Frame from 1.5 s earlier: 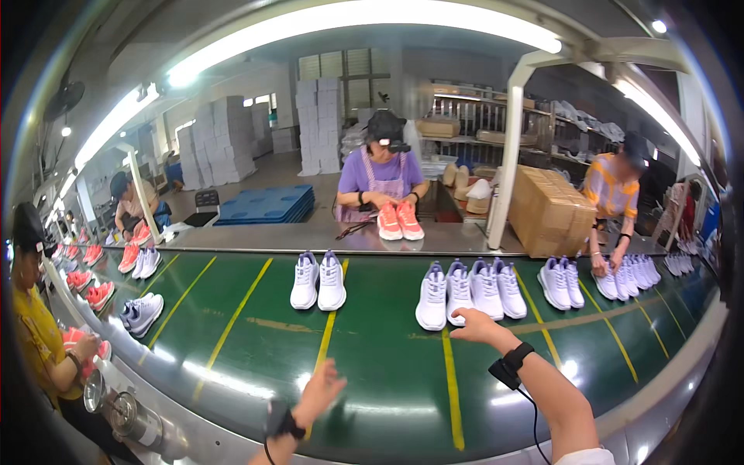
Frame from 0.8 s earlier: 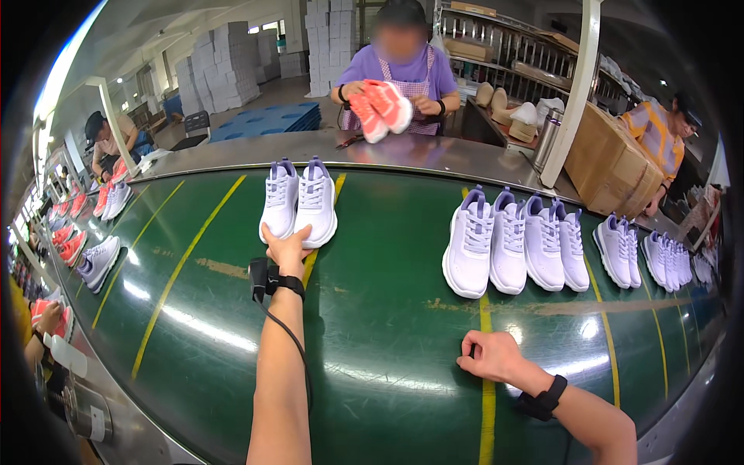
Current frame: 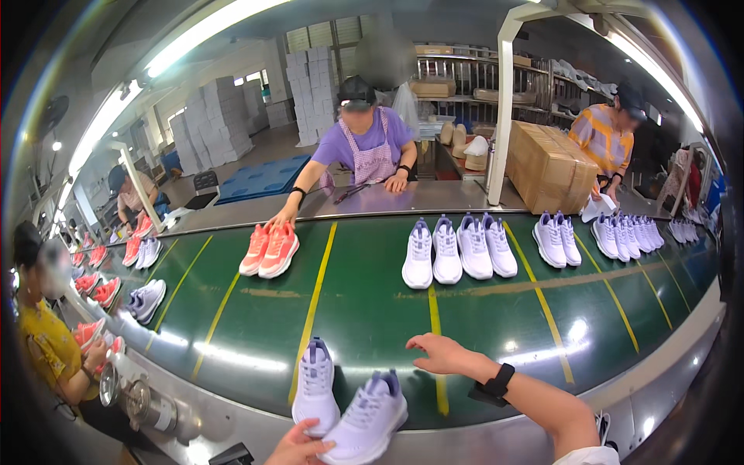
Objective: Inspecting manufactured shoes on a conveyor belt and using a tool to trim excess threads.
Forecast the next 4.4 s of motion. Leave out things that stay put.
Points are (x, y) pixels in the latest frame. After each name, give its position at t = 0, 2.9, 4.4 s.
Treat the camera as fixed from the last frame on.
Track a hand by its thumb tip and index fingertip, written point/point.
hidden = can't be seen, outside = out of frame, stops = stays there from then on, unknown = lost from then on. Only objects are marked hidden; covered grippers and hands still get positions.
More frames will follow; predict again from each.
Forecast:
lavender sneaker: (369, 421) (343, 426) outside
lavender sneaker: (315, 389) (395, 445) outside
left hand: (328, 445)/(314, 418) (397, 425)/(357, 394) outside

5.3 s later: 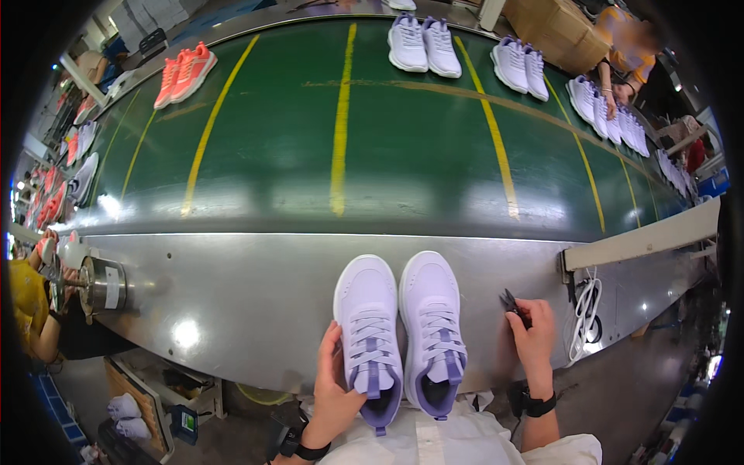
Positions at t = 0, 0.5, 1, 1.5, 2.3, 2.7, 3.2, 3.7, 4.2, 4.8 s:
lavender sneaker: (369, 337) (372, 337) (390, 324) (382, 321) (372, 316) (382, 331) (368, 323) (382, 312) (371, 328) (384, 300)
lavender sneaker: (431, 331) (431, 332) (459, 296) (454, 294) (447, 291) (450, 311) (434, 304) (449, 298) (444, 320) (442, 288)
left hand: (378, 377)/(337, 324) (384, 368)/(337, 324) (393, 353)/(345, 321) (393, 353)/(359, 327) (378, 349)/(350, 322) (389, 372)/(342, 331) (373, 374)/(329, 319) (381, 352)/(346, 312) (340, 331)/(320, 298) (349, 304)/(376, 291)
right hand: (509, 319)/(519, 305) (453, 374)/(473, 314) (450, 356)/(474, 303) (450, 343)/(459, 312) (446, 347)/(469, 309) (443, 359)/(478, 310) (432, 356)/(467, 303) (449, 356)/(480, 301) (479, 331)/(490, 293) (472, 294)/(449, 284)

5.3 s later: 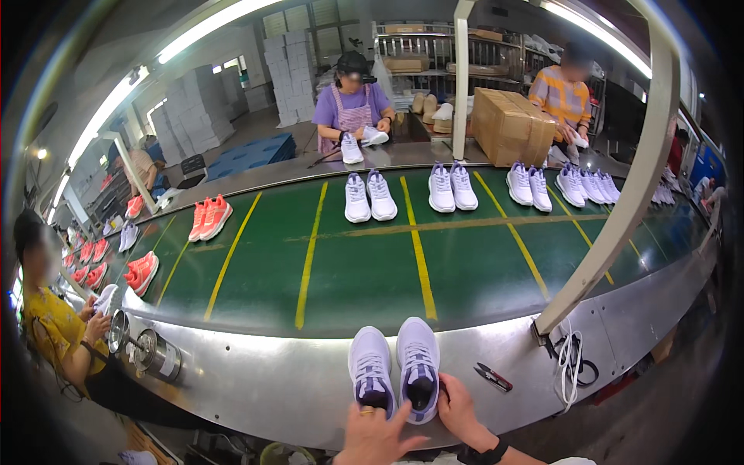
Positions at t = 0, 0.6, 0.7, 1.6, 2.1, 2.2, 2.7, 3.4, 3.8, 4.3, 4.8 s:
lavender sneaker: (371, 370) (316, 286) (289, 266) (255, 272) stops
lavender sneaker: (418, 366) (351, 291) (319, 268) (287, 268) stops
lavender sneaker: (381, 195) (381, 195) (381, 195) (387, 191) (394, 228) (395, 225) (424, 276) (478, 378) (455, 392) stops
lavender sneaker: (357, 198) (357, 198) (357, 198) (363, 193) (410, 248) (413, 244) (450, 288) (513, 371) (494, 376) stops
red and black thread snips: (493, 377) (495, 372) (497, 374) hidden hidden hidden hidden (519, 362) (532, 366) stops
left hand: (418, 424)/(404, 398) (349, 312)/(330, 299) (317, 288)/(301, 277) (369, 221)/(345, 219) (343, 283)/(336, 285) (348, 252)/(331, 248) (401, 231)/(389, 217) (449, 414)/(465, 407) (451, 422)/(415, 396) (445, 439)/(422, 412) (444, 439)/(422, 415)
right hand: (444, 392)/(439, 375) (491, 395)/(493, 378) (492, 395)/(496, 377) (502, 404)/(501, 388) (498, 396)/(500, 379) (498, 392)/(499, 376) (499, 386)/(501, 369) (517, 384)/(519, 367) (492, 402)/(498, 366) (498, 419)/(509, 390) (498, 418)/(506, 390)

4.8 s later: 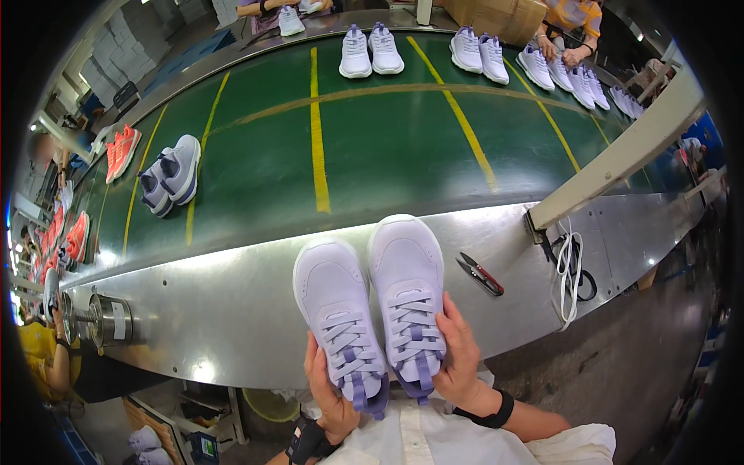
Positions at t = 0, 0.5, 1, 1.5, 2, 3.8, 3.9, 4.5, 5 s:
lavender sneaker: (341, 323) (344, 307) (349, 300) (346, 290) (269, 160) (230, 151) stops
lavender sneaker: (409, 302) (403, 290) (409, 285) (407, 281) (314, 161) (261, 145) stops
lavender sneaker: (386, 50) (386, 50) (386, 50) (386, 50) (386, 50) (386, 50) (386, 50) (411, 165) (430, 292)
lavender sneaker: (355, 53) (355, 53) (355, 53) (355, 53) (355, 53) (355, 53) (355, 53) (380, 200) (485, 284)
red and black thread snips: (480, 274) (480, 274) (480, 274) (480, 274) (480, 274) (503, 266) (504, 264) (506, 262) (529, 258)
left hand: (351, 375)/(317, 342) (335, 342)/(343, 316) (343, 341)/(353, 321) (417, 376)/(408, 333) (312, 206)/(295, 178) (324, 171)/(312, 161) (351, 129)/(329, 109) (394, 173)/(407, 169) (420, 344)/(438, 332)
right hand: (425, 351)/(435, 313) (426, 325)/(425, 283) (427, 324)/(422, 297) (425, 321)/(430, 290) (463, 313)/(461, 302) (492, 299)/(492, 284) (493, 294)/(493, 279) (494, 286)/(498, 270) (496, 328)/(501, 308)

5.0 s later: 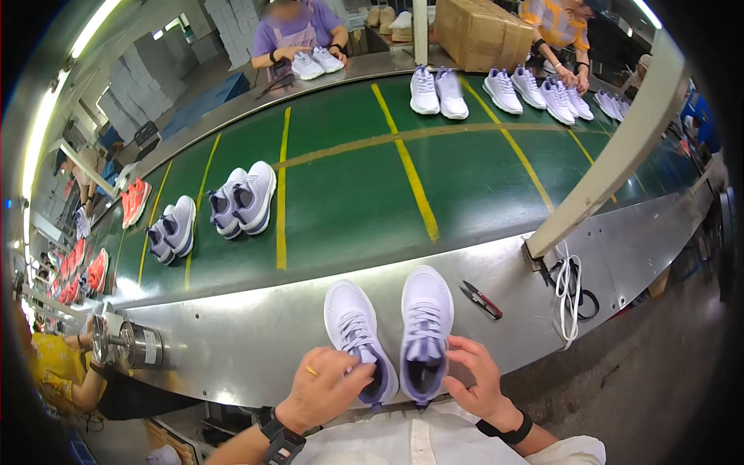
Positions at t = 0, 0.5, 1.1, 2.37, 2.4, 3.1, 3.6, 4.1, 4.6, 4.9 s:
lavender sneaker: (359, 341) (354, 337) (363, 327) (373, 365) (371, 363) (360, 357) (358, 356) (383, 325) (412, 317) (412, 314)
lavender sneaker: (425, 332) (426, 335) (432, 334) (450, 318) stops
red and black thread snips: (481, 300) (481, 300) (481, 300) (481, 300) (481, 300) (481, 300) (481, 300) (481, 300) (496, 300) (495, 317)
left hand: (365, 386)/(374, 376) (365, 378)/(380, 365) (375, 380)/(390, 374) (377, 402)/(358, 369) (378, 401)/(357, 368) (363, 394)/(347, 363) (359, 388)/(332, 357) (363, 360)/(336, 320) (378, 363)/(379, 333) (381, 360)/(382, 336)
right hand: (445, 375)/(448, 355) (454, 370)/(441, 362) (457, 371)/(442, 365) (397, 391)/(393, 327) (395, 388)/(391, 326) (385, 367)/(388, 325) (376, 366)/(386, 327) (442, 380)/(458, 328) (500, 314)/(507, 296) (505, 323)/(500, 312)

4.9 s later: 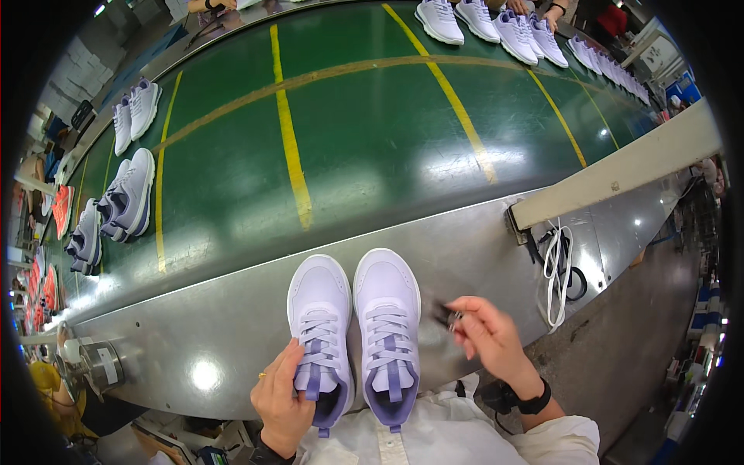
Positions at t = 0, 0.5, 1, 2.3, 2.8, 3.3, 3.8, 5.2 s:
lavender sneaker: (321, 337) (326, 329) (329, 328) (318, 425) (232, 284) (166, 182) stops
lavender sneaker: (388, 334) (388, 334) (388, 334) (402, 297) (337, 243) (226, 153) (220, 159) (220, 159)
red and black thread snips: (448, 315) (435, 334) (437, 329) hidden (469, 284) (461, 287) (456, 282) (445, 271)
left hand: (303, 374)/(298, 348) (310, 371)/(307, 347) (319, 371)/(321, 343) (448, 350)/(419, 324) (356, 263)/(329, 239) (282, 207)/(251, 171) (302, 214)/(299, 212) (300, 214)/(296, 217)
right hand: (462, 320)/(456, 304) (431, 347)/(438, 332) (435, 340)/(438, 329) (457, 254)/(460, 243) (464, 288)/(472, 273) (454, 291)/(464, 278) (451, 286)/(457, 273) (443, 279)/(446, 269)

